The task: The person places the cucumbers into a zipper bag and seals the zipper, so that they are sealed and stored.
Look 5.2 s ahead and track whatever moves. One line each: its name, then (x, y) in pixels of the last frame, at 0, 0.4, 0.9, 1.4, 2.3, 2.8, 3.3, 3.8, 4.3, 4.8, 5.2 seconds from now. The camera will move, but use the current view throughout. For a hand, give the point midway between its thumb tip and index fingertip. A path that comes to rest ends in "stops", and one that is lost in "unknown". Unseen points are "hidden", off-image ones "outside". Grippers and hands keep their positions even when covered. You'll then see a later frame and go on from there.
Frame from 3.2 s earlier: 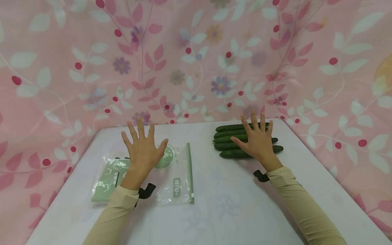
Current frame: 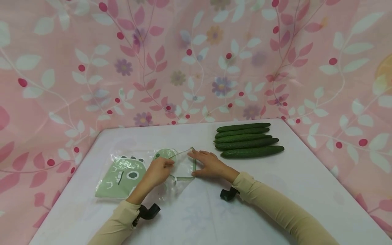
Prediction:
green cucumber: (252, 152) (252, 152) (252, 152) (252, 152) (252, 152) (252, 152) (252, 152) (252, 153) (249, 154) (237, 148) (226, 150)
left hand: (169, 166) (168, 158) (170, 159) (169, 159) (165, 155) stops
right hand: (189, 164) (188, 165) (190, 162) (197, 154) (247, 133) (260, 136) (265, 147) (268, 152) (267, 153) (255, 147) (243, 148)

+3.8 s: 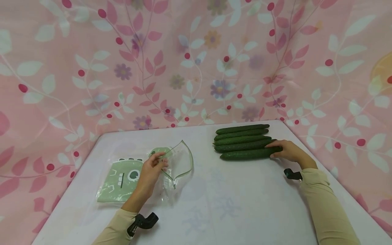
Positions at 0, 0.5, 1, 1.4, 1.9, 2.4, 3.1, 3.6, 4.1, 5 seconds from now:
green cucumber: (251, 154) (248, 156) (236, 149) (224, 151) (212, 154) (201, 156) (191, 159) (197, 160) (193, 159) (179, 157)
right hand: (267, 153) (266, 154) (254, 149) (242, 149) (230, 151) (221, 154) (211, 158) (216, 160) (213, 157) (197, 157)

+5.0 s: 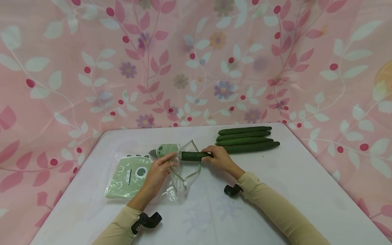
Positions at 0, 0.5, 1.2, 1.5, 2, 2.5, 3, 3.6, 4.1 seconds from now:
green cucumber: (183, 156) (178, 156) (170, 155) (166, 155) (164, 156) stops
right hand: (200, 157) (195, 156) (187, 157) (184, 157) (183, 158) (194, 162) (194, 162) (192, 160) (205, 150)

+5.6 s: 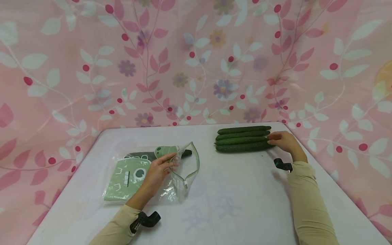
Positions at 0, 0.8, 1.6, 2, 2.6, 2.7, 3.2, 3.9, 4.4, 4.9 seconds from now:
green cucumber: (247, 147) (248, 148) (249, 148) (244, 145) (232, 148) (230, 148) (223, 153) (211, 156) (204, 159) (193, 160)
right hand: (267, 140) (267, 148) (271, 149) (266, 145) (254, 147) (253, 147) (245, 149) (232, 150) (224, 154) (214, 156)

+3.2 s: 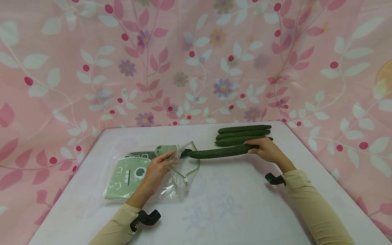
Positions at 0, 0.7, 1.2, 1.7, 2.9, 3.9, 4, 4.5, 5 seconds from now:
green cucumber: (224, 152) (212, 155) (204, 158) (193, 159) (180, 160) (182, 161) (182, 160) (179, 161) (171, 161)
right hand: (245, 148) (233, 150) (224, 153) (214, 156) (199, 157) (201, 159) (201, 159) (198, 158) (191, 158)

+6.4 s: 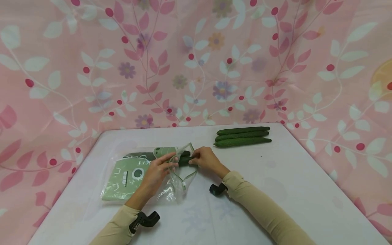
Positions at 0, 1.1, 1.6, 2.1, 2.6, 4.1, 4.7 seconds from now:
right hand: (188, 161) (207, 146) (234, 137) (254, 136) (259, 138) (261, 147) (260, 145)

